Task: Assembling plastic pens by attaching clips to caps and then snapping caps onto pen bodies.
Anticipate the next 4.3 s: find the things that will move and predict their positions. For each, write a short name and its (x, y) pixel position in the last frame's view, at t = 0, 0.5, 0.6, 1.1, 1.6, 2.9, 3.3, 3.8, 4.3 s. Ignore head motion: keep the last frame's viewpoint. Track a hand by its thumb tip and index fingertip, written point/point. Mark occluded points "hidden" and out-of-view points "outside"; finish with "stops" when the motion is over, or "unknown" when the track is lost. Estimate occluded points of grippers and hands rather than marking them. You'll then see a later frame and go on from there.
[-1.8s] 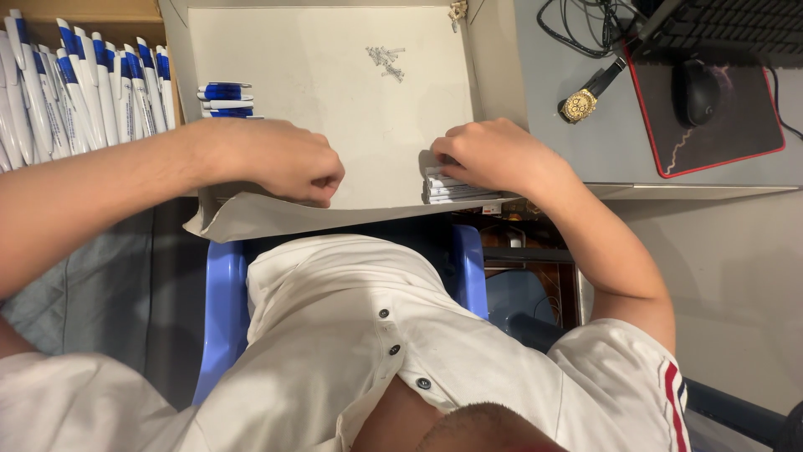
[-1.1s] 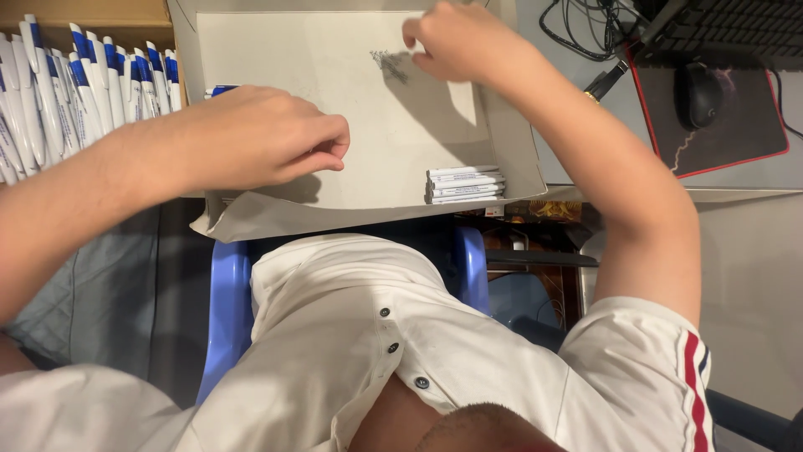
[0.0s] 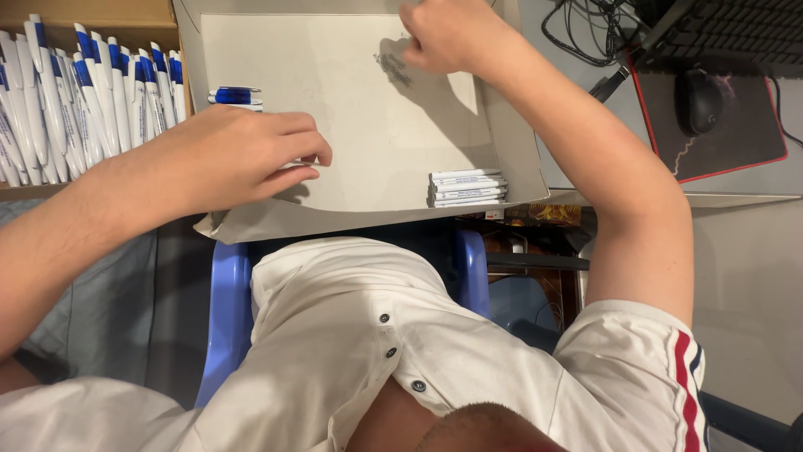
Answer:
thin white ink refill: (301, 163) (339, 145) (345, 137) (383, 157) (387, 159) (357, 160) (351, 154) (344, 158) (341, 159)
small metal spring: hidden hidden (403, 69) (391, 157) (397, 160) (372, 160) (357, 154) (352, 158) (351, 159)
left hand: (309, 171)/(317, 163) (327, 141)/(321, 142) (326, 143)/(336, 132) (369, 163)/(363, 157) (370, 158)/(364, 158) (343, 155)/(340, 156) (332, 154)/(327, 155) (326, 154)/(322, 154) (324, 158)/(317, 156)
right hand: (421, 43)/(437, 39) (420, 37)/(436, 48) (409, 63)/(424, 73) (404, 156)/(403, 151) (406, 162)/(408, 158) (409, 144)/(420, 137) (444, 150)/(444, 146) (438, 161)/(450, 158) (444, 177)/(452, 170)

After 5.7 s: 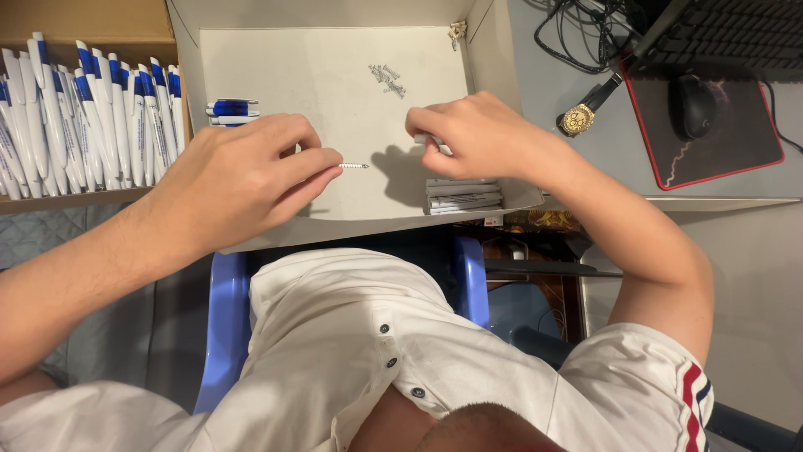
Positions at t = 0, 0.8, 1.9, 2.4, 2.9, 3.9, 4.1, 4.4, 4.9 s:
thin white ink refill: (346, 166) (364, 173) (357, 150) (363, 160) hidden hidden hidden hidden hidden
small metal spring: (354, 166) (372, 173) (364, 150) (367, 159) hidden hidden hidden hidden hidden
white pen barrel: (433, 142) (401, 175) (404, 159) (399, 162) (397, 164) (374, 184) (379, 185) hidden hidden
left hand: (332, 165)/(325, 166) (346, 168)/(327, 176) (337, 145)/(324, 151) (347, 157)/(329, 162) (364, 168)/(350, 171) (374, 182)/(342, 177) (374, 184)/(348, 173) (374, 174)/(347, 174) (340, 157)/(349, 183)
right hand: (437, 145)/(427, 139) (389, 185)/(364, 170) (395, 164)/(371, 149) (387, 170)/(370, 156) (386, 169)/(381, 166) (460, 40)/(464, 46) (479, 45)/(465, 58) (473, 53)/(462, 65) (473, 56)/(459, 59)

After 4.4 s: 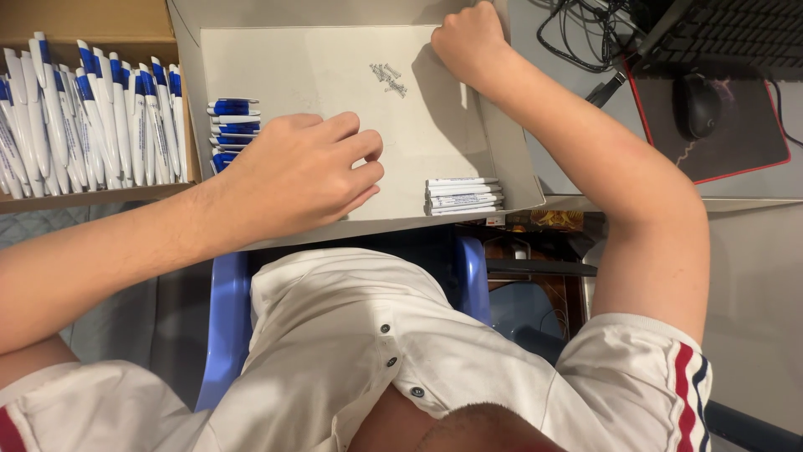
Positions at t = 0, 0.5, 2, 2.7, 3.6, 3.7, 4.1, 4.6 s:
left hand: (377, 172)/(351, 171) (343, 154)/(352, 180) (383, 192)/(363, 187) (379, 190)/(359, 188) (369, 198)/(353, 199) (369, 199)/(352, 201) (366, 197)/(354, 196) (364, 196)/(355, 193)
right hand: (477, 51)/(465, 62) (477, 53)/(462, 57) (476, 52)/(458, 57) (441, 28)/(429, 23) (388, 188)/(379, 192) (386, 190)/(380, 193) (387, 191)/(383, 192) (381, 182)/(381, 190)

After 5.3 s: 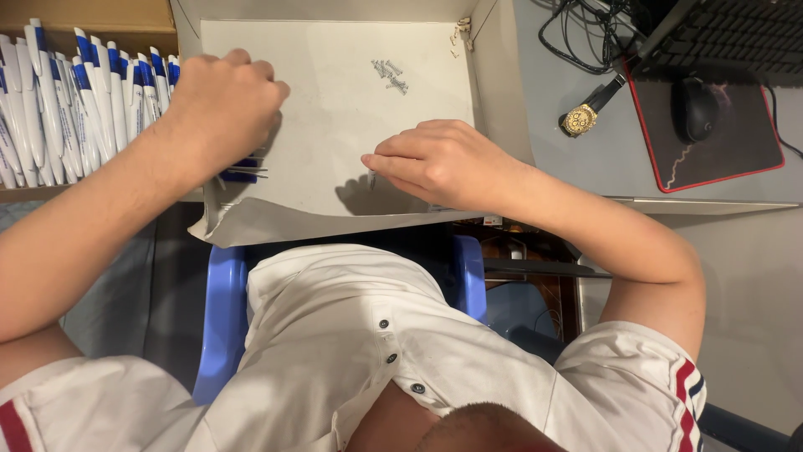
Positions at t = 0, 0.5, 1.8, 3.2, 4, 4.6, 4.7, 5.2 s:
white pen barrel: hidden hidden hidden (378, 176) (409, 152) (419, 139) (415, 143) (412, 150)
blue pen cap with white clip: hidden hidden hidden hidden hidden (352, 126) (356, 132) (361, 145)
left hand: (258, 109)/(256, 109) (209, 107)/(230, 122) (208, 96)/(222, 114) (215, 97)/(226, 110) (207, 88)/(224, 103) (356, 128)/(327, 118) (361, 133)/(335, 128) (368, 147)/(351, 137)
right hand: (382, 167)/(371, 158) (374, 173)/(370, 168) (372, 174)/(363, 169) (379, 188)/(367, 182) (388, 152)/(372, 150) (394, 135)/(373, 131) (390, 142)/(373, 137) (389, 146)/(373, 137)

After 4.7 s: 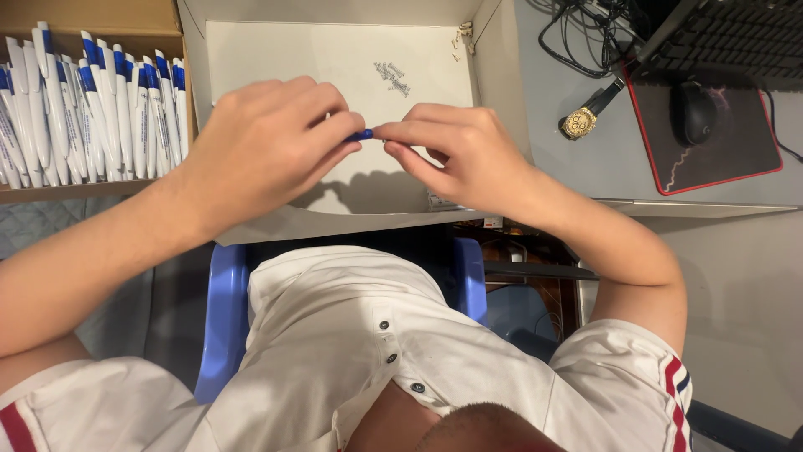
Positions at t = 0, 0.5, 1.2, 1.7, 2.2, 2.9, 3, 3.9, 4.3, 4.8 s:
white pen barrel: (417, 144) (414, 152) (420, 150) (418, 155) (411, 149) (411, 167) (413, 169) (413, 174) (410, 162) (412, 166)
blue pen cap with white clip: (359, 134) (364, 147) (367, 150) (374, 154) (359, 145) (342, 172) (346, 173) (342, 179) (331, 169) (336, 173)
left hand: (364, 135)/(338, 130) (370, 149)/(353, 138) (368, 159)/(359, 148) (369, 159)/(372, 155) (363, 156)/(372, 143) (342, 181)/(364, 156) (335, 182)/(365, 152) (354, 183)/(358, 168) (342, 174)/(343, 159) (347, 175)/(350, 162)
right hand: (392, 144)/(376, 139) (391, 147)/(375, 139) (384, 160)/(388, 142) (379, 163)/(387, 138) (390, 172)/(385, 134) (454, 163)/(450, 158) (458, 164)/(449, 160) (466, 165)/(455, 189) (444, 171)/(454, 135) (446, 164)/(440, 156)

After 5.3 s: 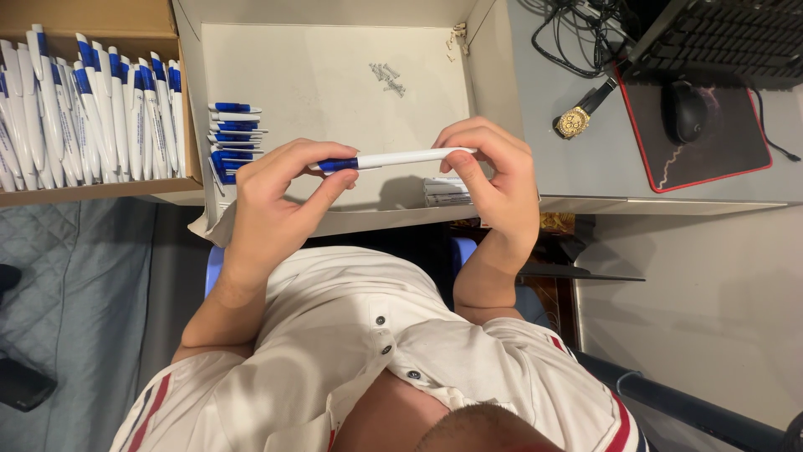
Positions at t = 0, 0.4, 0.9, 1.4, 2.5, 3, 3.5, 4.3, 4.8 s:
left hand: (352, 168)/(353, 154) (355, 168)/(358, 157) (351, 166)/(352, 148) (338, 161)/(339, 145) (345, 171)/(345, 166) (348, 172)/(346, 159) (341, 173)/(347, 160) (345, 169)/(343, 156) (350, 170)/(351, 164)
right hand: (450, 147)/(439, 161) (460, 146)/(460, 189) (454, 148)/(441, 169) (441, 152)/(434, 144) (454, 152)/(449, 183) (449, 158)/(447, 188) (443, 168)/(438, 152) (439, 161)/(434, 154) (449, 158)/(439, 173)

